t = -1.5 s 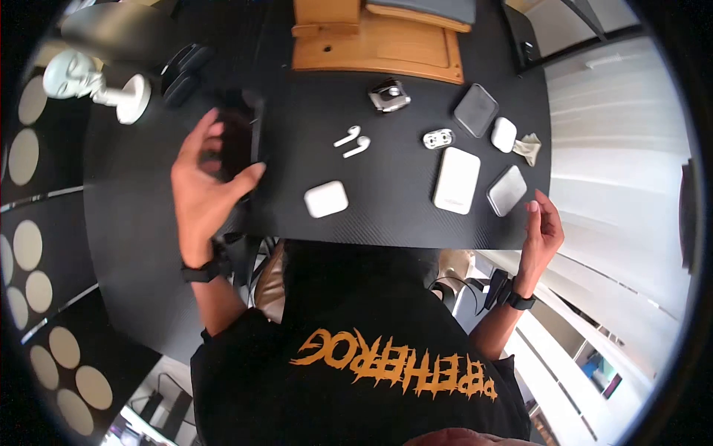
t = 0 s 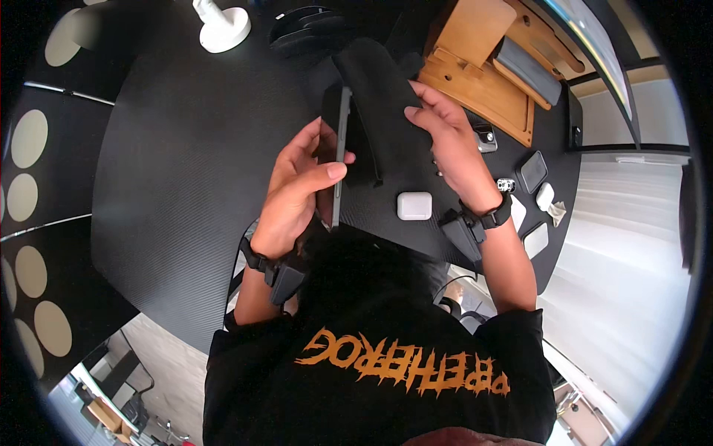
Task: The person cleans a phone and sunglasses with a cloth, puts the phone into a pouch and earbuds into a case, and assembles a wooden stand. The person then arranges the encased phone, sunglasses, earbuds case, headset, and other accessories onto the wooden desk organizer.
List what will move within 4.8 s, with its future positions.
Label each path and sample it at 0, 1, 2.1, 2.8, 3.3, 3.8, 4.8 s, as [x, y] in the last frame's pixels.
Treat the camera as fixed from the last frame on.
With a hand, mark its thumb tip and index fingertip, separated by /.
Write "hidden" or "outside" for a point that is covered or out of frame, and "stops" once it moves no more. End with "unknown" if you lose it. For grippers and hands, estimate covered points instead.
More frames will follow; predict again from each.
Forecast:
black smartphone: [338, 151] [457, 169] [504, 159] [508, 160] hidden hidden hidden
dark leather pouch: [381, 111] [478, 136] [463, 157] [475, 156] [485, 161] [483, 178] [489, 195]
left hand: [342, 167]/[338, 123] [474, 184]/[458, 145] [453, 181]/[453, 153] [461, 187]/[465, 167] [460, 181]/[448, 157] [474, 195]/[466, 159] [474, 198]/[475, 169]
right hand: [407, 109]/[393, 86] [465, 217]/[468, 205] [517, 196]/[512, 187] [524, 201]/[512, 188] [510, 210]/[519, 188] [508, 196]/[507, 173] [494, 206]/[494, 191]

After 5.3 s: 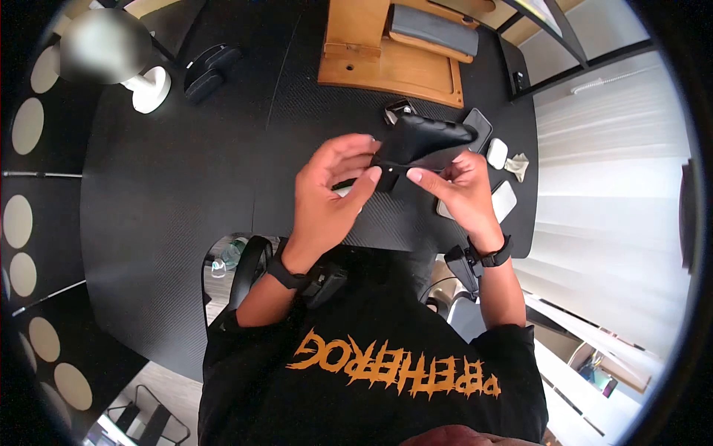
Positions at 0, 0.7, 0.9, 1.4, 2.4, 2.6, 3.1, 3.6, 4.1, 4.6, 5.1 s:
dark leather pouch: [423, 145] [365, 7] [365, 4] [356, 25] stops
white square earbuds case: [347, 205] [347, 205] [343, 197] [327, 187] [321, 140] [312, 132] [307, 147] [307, 146] [323, 144] [334, 145] [336, 146]
white earbud: hidden [371, 147] [371, 147] [371, 147] [371, 147] [371, 147] [371, 147] [371, 147] [369, 143] [352, 147] hidden
left hand: [372, 171]/[367, 138] [342, 222]/[330, 178] [338, 215]/[333, 180] [329, 202]/[315, 174] [334, 159]/[323, 123] [333, 149]/[329, 118] [323, 152]/[314, 134] [325, 154]/[324, 130] [315, 127]/[332, 117] [326, 140]/[334, 120] [334, 150]/[339, 126]
right hand: [410, 177]/[417, 172] [377, 13]/[380, 10] [377, 11]/[383, 5] [413, 52]/[427, 31] [378, 154]/[377, 136] [378, 154]/[381, 135] [381, 135]/[388, 125] [381, 151]/[393, 140] [379, 143]/[383, 136] [360, 157]/[363, 146] [352, 170]/[350, 153]

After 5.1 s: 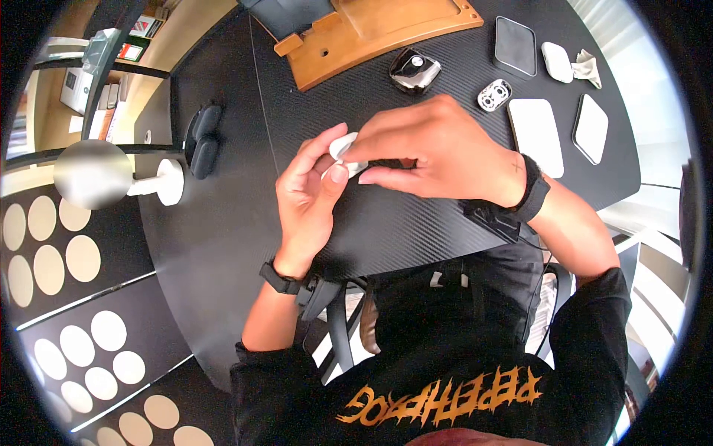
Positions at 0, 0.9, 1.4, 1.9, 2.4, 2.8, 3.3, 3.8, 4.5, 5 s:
white square earbuds case: [348, 156] [339, 163] [332, 179] [337, 176] [342, 175] [340, 175] [340, 174] [337, 175] [346, 143] [355, 144]
white earbud: [393, 146] [373, 145] [364, 180] [353, 185] [354, 182] hidden hidden hidden hidden hidden
left hand: [343, 165]/[340, 129] [317, 157]/[335, 132] [308, 165]/[334, 155] [314, 165]/[334, 151] [322, 164]/[339, 153] [322, 164]/[339, 150] [317, 166]/[337, 147] [330, 173]/[334, 145] [349, 165]/[340, 129] [355, 171]/[345, 139]
right hand: [371, 182]/[356, 162] [397, 155]/[395, 142] [382, 187]/[366, 173] [372, 193]/[372, 172] [365, 196]/[372, 172] [365, 183]/[362, 160] [366, 176]/[360, 156] [366, 179]/[354, 158] [368, 143]/[369, 124] [365, 177]/[350, 117]

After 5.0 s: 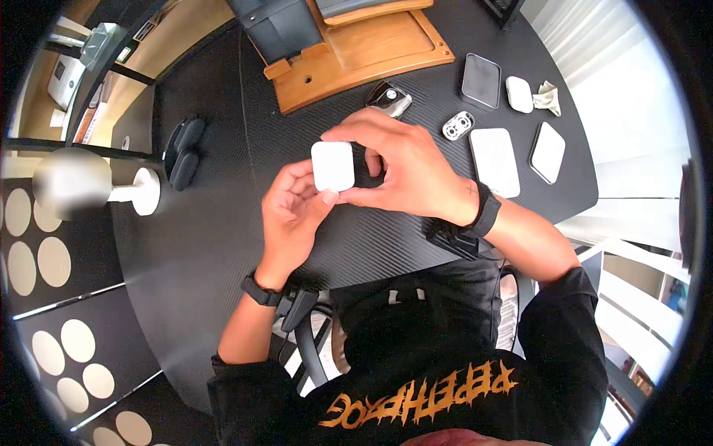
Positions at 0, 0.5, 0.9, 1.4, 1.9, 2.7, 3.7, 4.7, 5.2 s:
white power bank: [495, 162] [495, 162] [495, 162] [495, 162] [495, 162] [495, 162] [393, 48] [352, 46] [352, 46]
small silver earbuds holder: [458, 126] [458, 126] [458, 126] [458, 126] [458, 126] [458, 126] [458, 126] [458, 126] [439, 90]
left hand: [332, 191]/[323, 161] [328, 197]/[323, 189] [329, 192]/[315, 173] [259, 171]/[249, 156] [332, 199]/[309, 154] [329, 195]/[307, 159] stops
right hand: [342, 196]/[332, 143] [341, 206]/[342, 155] [346, 199]/[331, 155] [356, 185]/[331, 149] [349, 186]/[335, 158] [503, 154]/[500, 86] [402, 76]/[397, 35] [457, 136]/[437, 102] [452, 102]/[438, 78]

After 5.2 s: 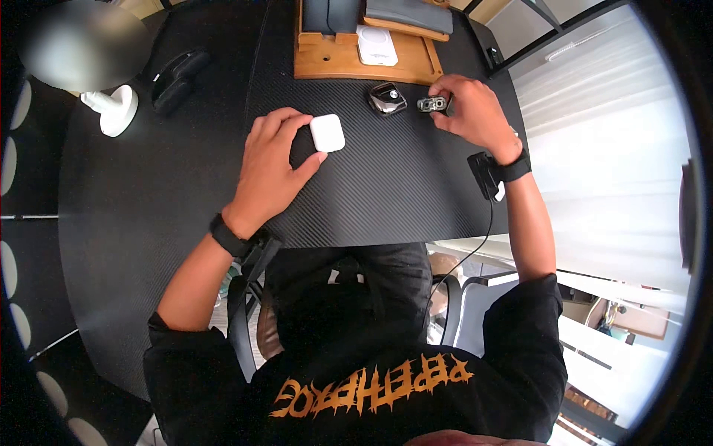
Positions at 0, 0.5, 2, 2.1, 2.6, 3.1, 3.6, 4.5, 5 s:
small silver earbuds holder: [431, 104] [406, 88] hidden hidden hidden hidden hidden hidden hidden
glossy black and silver case: [387, 99] [387, 99] [387, 97] [387, 97] [374, 127] [376, 155] [384, 143] [379, 146] [391, 96]
right hand: [440, 115]/[436, 94] [415, 98]/[406, 78] [399, 117]/[405, 83] [403, 119]/[404, 86] [407, 138]/[423, 119] [389, 176]/[365, 142] [411, 132]/[403, 100] [391, 171]/[367, 112] [386, 117]/[399, 71]

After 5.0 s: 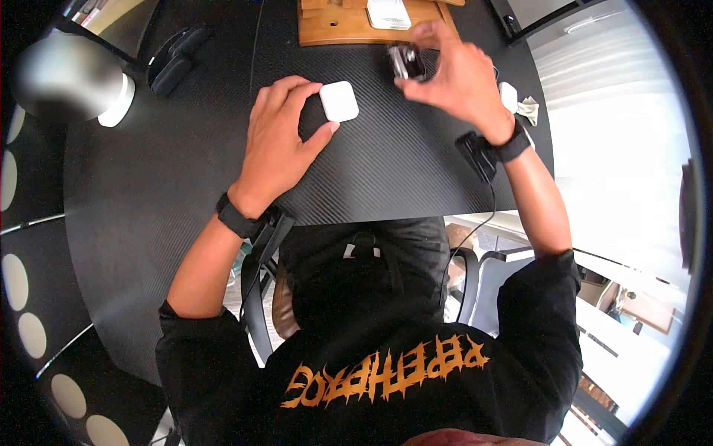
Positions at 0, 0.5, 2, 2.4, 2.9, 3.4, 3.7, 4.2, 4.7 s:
glossy black and silver case: [407, 61] [387, 5] stops
dark metal tin base: [481, 75] [481, 75] [481, 75] [483, 75] [480, 64] [426, 19] stops
silver metal tin lid: [526, 139] [526, 139] [491, 77] [487, 73] [484, 62] [427, 17] stops
small white rounded earbuds case: [508, 97] [508, 97] [508, 97] [508, 97] [508, 97] [508, 97] [508, 97] [508, 97] [500, 77]
right hand: [402, 83]/[414, 36] [380, 22]/[399, 16] [483, 95]/[490, 55] [480, 95]/[486, 55] [484, 86]/[484, 45] [438, 36]/[429, 21] [436, 32]/[431, 17] [524, 77]/[531, 62] [492, 94]/[498, 67]

